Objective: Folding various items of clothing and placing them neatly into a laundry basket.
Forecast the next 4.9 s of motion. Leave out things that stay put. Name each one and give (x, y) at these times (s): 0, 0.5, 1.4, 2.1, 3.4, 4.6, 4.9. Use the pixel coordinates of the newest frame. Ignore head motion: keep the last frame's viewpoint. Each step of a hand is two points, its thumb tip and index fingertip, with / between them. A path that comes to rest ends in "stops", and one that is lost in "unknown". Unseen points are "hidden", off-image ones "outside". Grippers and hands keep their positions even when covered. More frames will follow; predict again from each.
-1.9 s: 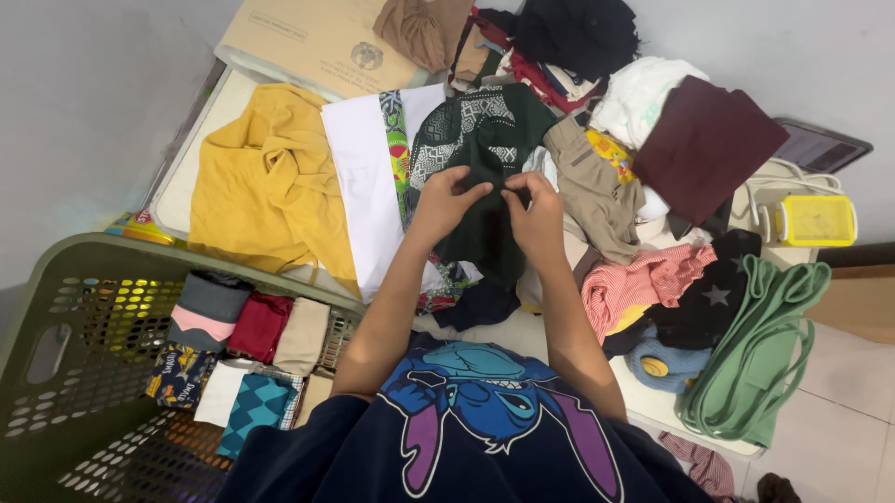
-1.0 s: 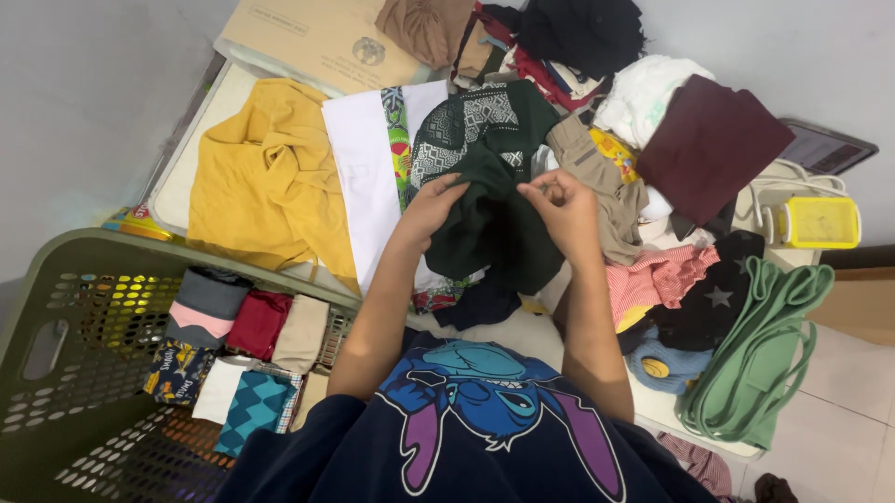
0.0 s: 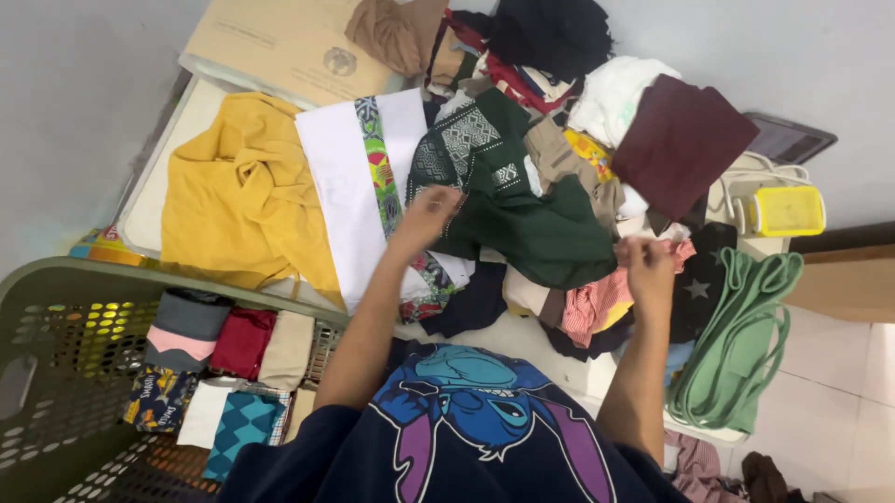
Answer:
dark green shirt with white embroidery: (510, 198) (508, 190) (481, 155) (386, 82) (338, 183) (352, 179) (352, 179)
left hand: (454, 200)/(460, 197) (417, 201)/(413, 212) (233, 81)/(212, 77) (157, 11)/(172, 2) (271, 275)/(240, 264) (270, 279)/(257, 270) (272, 279)/(261, 271)
right hand: (635, 237)/(627, 239) (599, 246)/(601, 241) (740, 127)/(764, 87) (596, 14)/(605, 0) (402, 178)/(377, 164) (442, 162)/(466, 158) (455, 146)/(452, 161)

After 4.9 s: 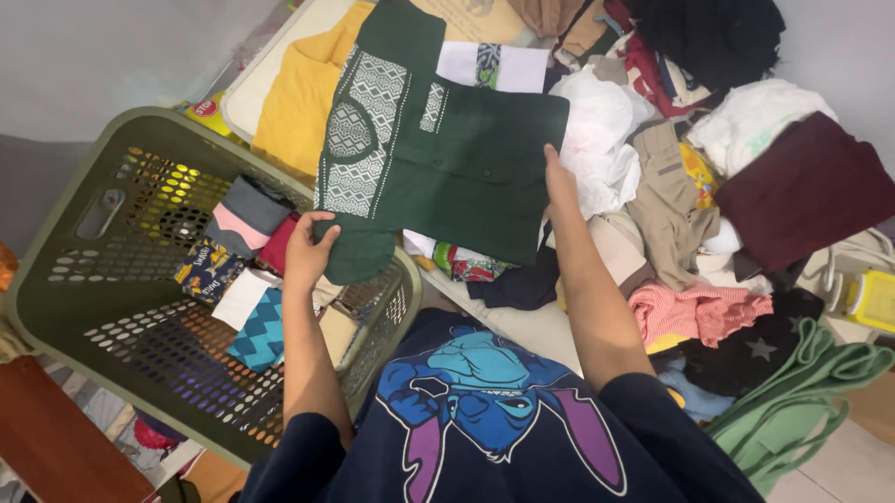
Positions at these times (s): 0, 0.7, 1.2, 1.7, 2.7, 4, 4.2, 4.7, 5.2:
dark green shirt with white embroidery: (441, 154) (440, 156) (442, 156) (453, 139) (445, 122) (453, 121) (455, 127) (454, 126) (442, 143)
left hand: (340, 227)/(332, 217) (339, 227)/(333, 217) (342, 227)/(346, 221) (352, 162)/(363, 162) (343, 143)/(320, 120) (395, 141)/(396, 130) (374, 126)/(393, 124) (359, 130)/(356, 127) (343, 142)/(331, 127)
right hand: (549, 150)/(538, 164) (541, 176)/(541, 173) (522, 222)/(522, 195) (531, 250)/(517, 226) (535, 180)/(548, 161) (413, 112)/(419, 68) (413, 111)/(427, 91) (391, 191)/(371, 162) (453, 234)/(443, 197)

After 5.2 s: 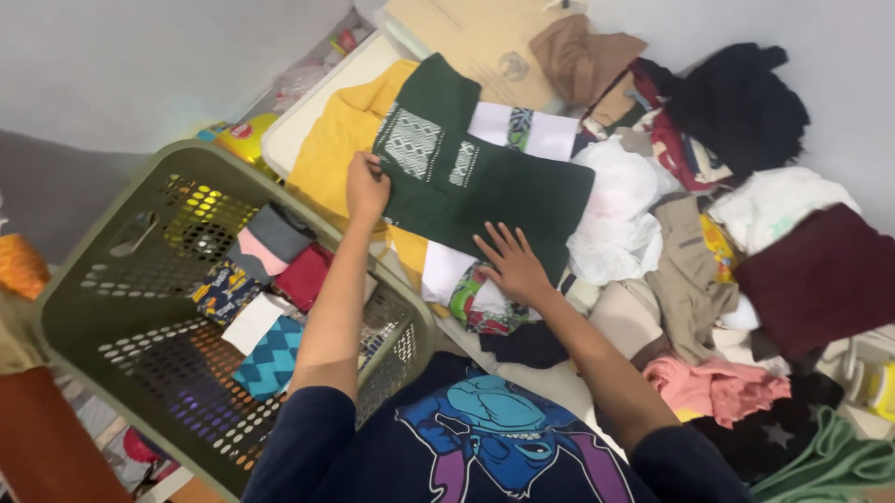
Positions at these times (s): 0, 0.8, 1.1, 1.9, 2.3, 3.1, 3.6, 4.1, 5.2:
left hand: (383, 174)/(375, 160) (434, 96)/(409, 74) (433, 81)/(414, 63) (395, 144)/(400, 124) (386, 196)/(393, 182) (403, 133)/(389, 129) (397, 182)/(384, 169) (402, 149)/(396, 148) (401, 162)/(388, 158)
right hand: (479, 271)/(473, 235) (582, 174)/(596, 142) (576, 169)/(584, 143) (588, 209)/(591, 202) (566, 247)/(565, 234) (571, 205)/(587, 203) (512, 191)/(520, 181) (443, 183)/(458, 156) (566, 220)/(587, 219)

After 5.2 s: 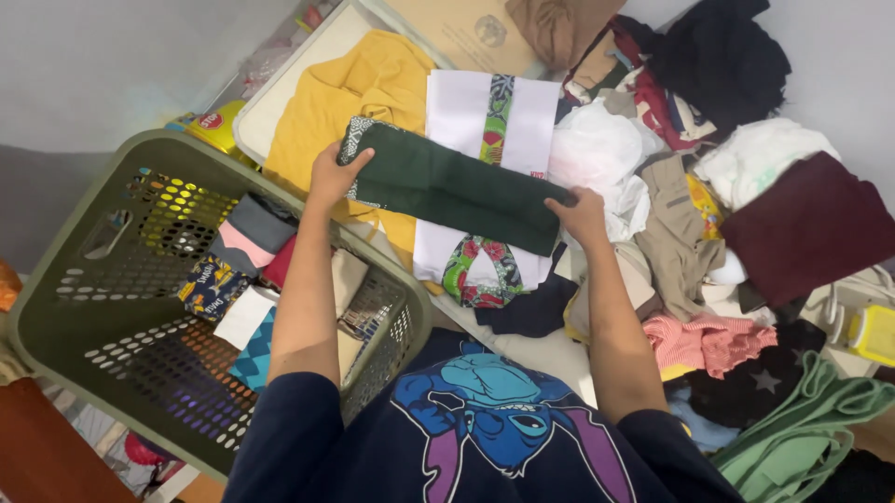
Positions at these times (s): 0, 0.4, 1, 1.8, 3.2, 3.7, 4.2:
dark green shirt with white embroidery: (453, 187) (451, 188) (507, 217) (491, 221) (435, 200) (443, 202) (436, 197)
left hand: (372, 150)/(359, 146) (370, 151)/(362, 148) (411, 198)/(397, 187) (513, 252)/(508, 212) (488, 244)/(486, 236) (465, 215)/(439, 169) (449, 216)/(439, 175)
right hand: (546, 202)/(567, 201) (534, 208)/(551, 204) (603, 195)/(617, 188) (561, 202)/(572, 185) (472, 155)/(472, 138) (474, 177)/(485, 174) (437, 208)/(441, 175)

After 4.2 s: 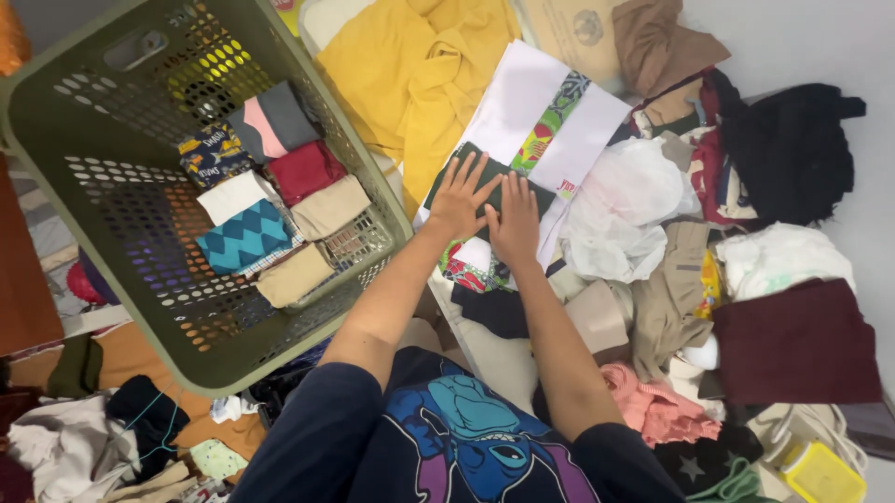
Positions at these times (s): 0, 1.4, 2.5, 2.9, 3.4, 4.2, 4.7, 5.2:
dark green shirt with white embroidery: (489, 193) (523, 230) (490, 228) (495, 235) (432, 242) (229, 298) (306, 288) (294, 296)
left hand: (493, 216)/(503, 172) (520, 263)/(537, 224) (496, 319)/(506, 288) (479, 311)/(480, 287) (417, 241)/(394, 211) (208, 272)/(223, 263) (185, 354)/(150, 351) (195, 358)/(180, 349)
right hand: (487, 206)/(506, 174) (542, 239)/(549, 224) (463, 217)/(494, 167) (491, 204)/(507, 189) (429, 211)/(440, 206) (232, 291)/(230, 267) (300, 276)/(303, 267) (290, 287)/(283, 274)

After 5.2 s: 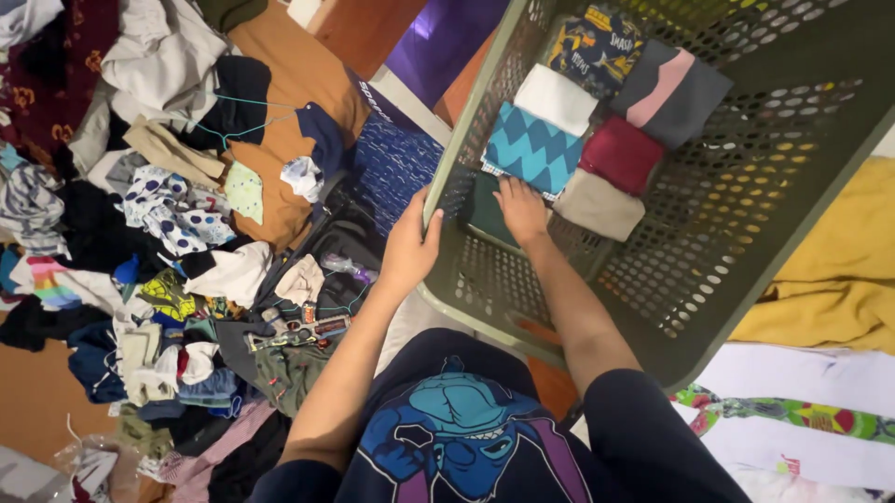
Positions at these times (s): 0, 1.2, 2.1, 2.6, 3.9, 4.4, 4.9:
dark green shirt with white embroidery: (496, 210) (494, 201) (493, 200) (498, 197) (519, 244) stops
left hand: (438, 211)/(431, 184) (430, 207)/(424, 183) (432, 205)/(428, 178) (437, 203)/(433, 177) (437, 215)/(432, 191) (492, 270)/(490, 234) (653, 396)/(678, 384)
right hand: (495, 193)/(502, 176) (484, 234)/(468, 206) (500, 224)/(492, 192) (508, 228)/(490, 186) (549, 232)/(543, 199) (681, 374)/(696, 360) outside

